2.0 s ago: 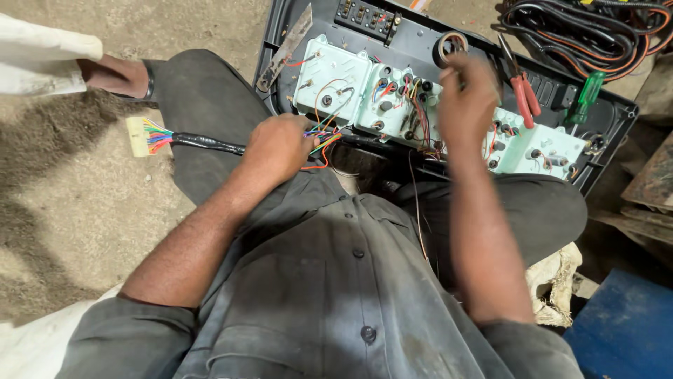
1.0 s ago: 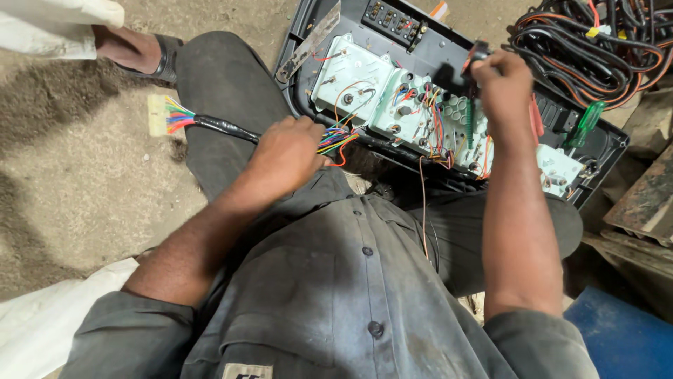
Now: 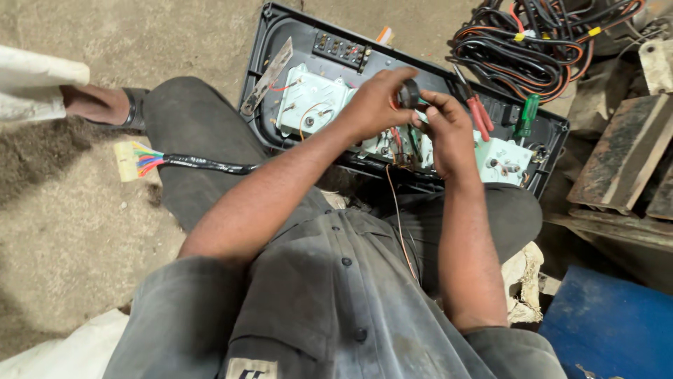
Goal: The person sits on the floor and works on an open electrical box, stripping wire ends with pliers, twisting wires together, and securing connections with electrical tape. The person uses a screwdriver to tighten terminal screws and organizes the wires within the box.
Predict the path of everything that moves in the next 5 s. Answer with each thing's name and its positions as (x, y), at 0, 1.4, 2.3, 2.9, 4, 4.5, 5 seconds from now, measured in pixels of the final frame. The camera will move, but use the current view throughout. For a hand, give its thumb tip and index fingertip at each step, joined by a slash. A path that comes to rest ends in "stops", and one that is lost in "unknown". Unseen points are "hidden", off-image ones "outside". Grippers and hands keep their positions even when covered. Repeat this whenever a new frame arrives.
black electrical tape roll: (407, 94) (365, 65) (347, 100) (297, 155) hidden hidden hidden
taped multicolored wire harness with connector: (226, 167) (226, 167) (226, 167) (209, 215) (247, 188) (259, 184) (255, 187)
left hand: (416, 115)/(415, 68) (310, 37)/(308, 15) (348, 119)/(340, 103) (295, 162)/(288, 156) (323, 120)/(320, 118) (321, 129)/(319, 120) (322, 113)/(319, 113)
right hand: (426, 110)/(422, 99) (372, 81)/(378, 54) (375, 97)/(365, 99) (336, 140)/(335, 129) (339, 136)/(332, 132) (331, 138)/(325, 136) (337, 132)/(323, 131)

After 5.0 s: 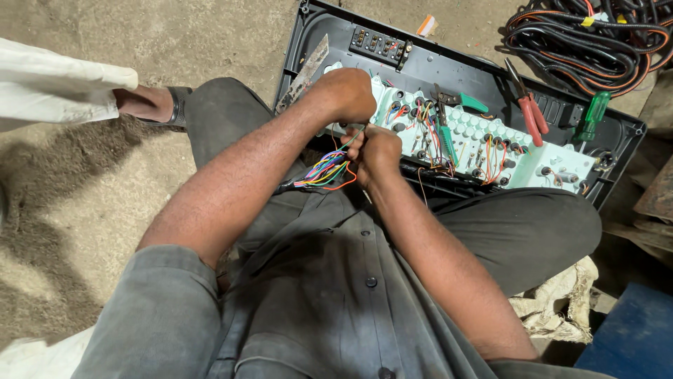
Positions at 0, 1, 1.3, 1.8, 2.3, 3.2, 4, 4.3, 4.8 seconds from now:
black electrical tape roll: hidden hidden (367, 112) (377, 105) (397, 101) (366, 122) (367, 117) (364, 106) (371, 100)
taped multicolored wire harness with connector: (286, 186) (280, 189) (291, 185) (300, 186) (326, 176) (231, 181) (237, 161) stops
left hand: (356, 107)/(353, 106) (362, 103)/(351, 103) (387, 109)/(358, 110) (390, 92)/(375, 94) (401, 107)/(386, 90) (357, 115)/(358, 113) (372, 110)/(354, 108) (373, 92)/(359, 90) (387, 89)/(375, 86)
right hand: (371, 126)/(357, 124) (363, 121)/(355, 125) (359, 122)/(353, 132) (355, 118)/(351, 127) (354, 115)/(367, 119) (382, 117)/(374, 124) (384, 119)/(379, 123) (376, 124)/(374, 131) (374, 117)/(368, 121)

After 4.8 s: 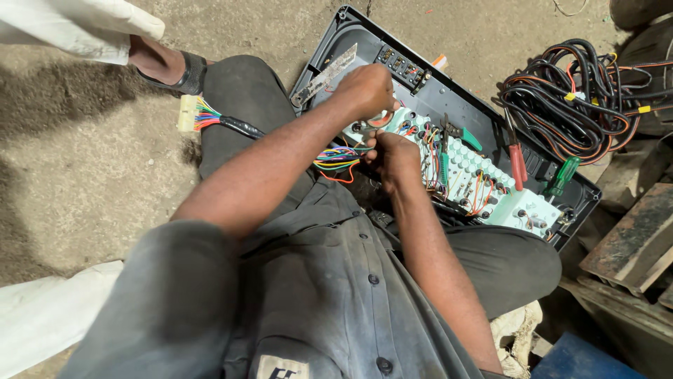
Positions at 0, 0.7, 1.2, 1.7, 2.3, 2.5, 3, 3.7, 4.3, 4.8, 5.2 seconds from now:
black electrical tape roll: (380, 116) (400, 121) (365, 135) (360, 135) (355, 135) (357, 132) (362, 133) (371, 135) (370, 142) (361, 138) (355, 139)
taped multicolored wire harness with connector: (256, 134) (257, 134) (271, 142) (261, 133) (249, 130) (256, 135) (255, 135) (261, 139) (243, 122) (257, 129) (257, 131)
left hand: (397, 110)/(386, 104) (419, 123)/(431, 109) (365, 133)/(369, 121) (374, 128)/(359, 131) (352, 135)/(349, 132) (356, 131)/(350, 118) (372, 132)/(343, 131) (377, 153)/(378, 114) (353, 122)/(360, 119) (358, 127)/(352, 110) (349, 130)/(351, 122)
right hand: (379, 132)/(372, 135) (377, 132)/(384, 133) (381, 125)/(376, 135) (381, 127)/(376, 137) (365, 139)/(370, 133) (371, 134)/(363, 136) (365, 123)/(358, 122) (386, 109)/(364, 121) (375, 126)/(363, 134) (377, 128)/(362, 123) (371, 126)/(360, 125)

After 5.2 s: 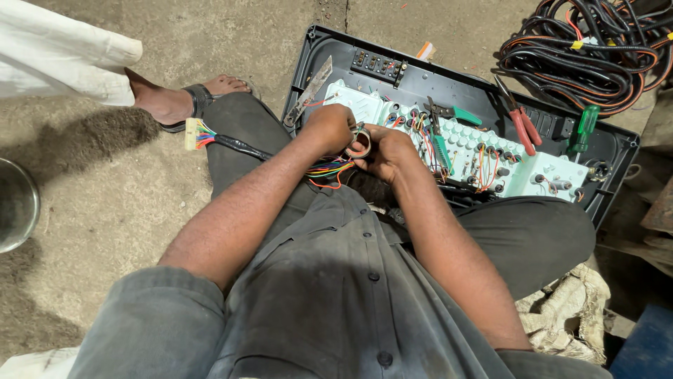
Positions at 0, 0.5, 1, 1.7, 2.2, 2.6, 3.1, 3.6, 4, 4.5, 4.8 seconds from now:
black electrical tape roll: (357, 143) (361, 137) (345, 133) (356, 143) (367, 154) (338, 59) (328, 67) stops
taped multicolored wire harness with connector: (265, 157) (268, 150) (251, 145) (296, 163) (295, 167) (290, 165) (262, 171) (272, 210) (248, 189) (252, 193) (247, 197)
left hand: (349, 137)/(349, 128) (351, 139)/(344, 120) (354, 138)/(345, 136) (376, 133)/(347, 138) (389, 154)/(389, 164) (362, 68)/(348, 39) (297, 191)/(288, 176) (307, 203)/(303, 192) (312, 175)/(306, 175) (345, 162)/(346, 156) (333, 159)/(341, 154)
right hand: (369, 127)/(358, 129) (360, 121)/(355, 126) (359, 123)/(354, 129) (363, 123)/(351, 126) (351, 118)/(339, 123) (355, 130)/(347, 133) (365, 140)/(358, 145) (364, 153)/(362, 145) (355, 182)/(355, 169) (353, 188)/(354, 171) (358, 186)/(355, 170)

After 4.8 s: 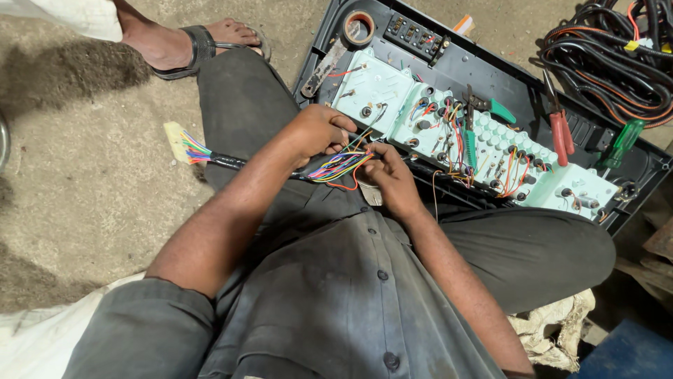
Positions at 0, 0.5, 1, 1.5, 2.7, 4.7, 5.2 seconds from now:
taped multicolored wire harness with connector: (247, 165) (245, 165) (277, 172) (263, 166) (251, 169) (343, 215) (343, 215)
left hand: (345, 136)/(354, 130) (337, 112)/(344, 101) (337, 123)/(336, 106) (330, 174)/(335, 153) (327, 157)/(317, 132) (432, 205)/(435, 184) (574, 212)/(563, 227)
right hand: (368, 168)/(366, 150) (367, 158)/(365, 150) (369, 154)/(365, 149) (382, 146)/(379, 147) (335, 175)/(331, 166) outside outside

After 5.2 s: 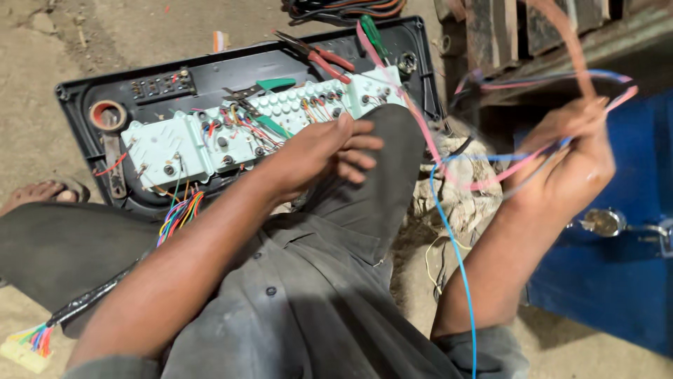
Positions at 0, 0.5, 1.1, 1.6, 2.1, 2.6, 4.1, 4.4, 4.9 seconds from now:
red-handled needle-nose pliers: (316, 55) (316, 55) (316, 55) (316, 54) (340, 20) hidden (250, 211) (243, 218) (270, 154)
bunch of loose pink, blue and brown wires: (520, 163) (466, 208) (411, 232) (408, 228) (395, 235) (401, 213) (396, 211) (398, 215) (395, 202)
left hand: (347, 114)/(373, 124) (343, 115)/(353, 119) (264, 175)/(280, 176) (184, 192)/(203, 189) (160, 226)/(176, 211) (221, 198)/(234, 192) (231, 209)/(243, 216) (218, 211)/(222, 224) (217, 202)/(208, 220)
right hand: (601, 109)/(591, 91) (523, 159)/(517, 153) (466, 217)/(466, 223) (319, 65)/(326, 43) (347, 16)/(361, 17) unknown

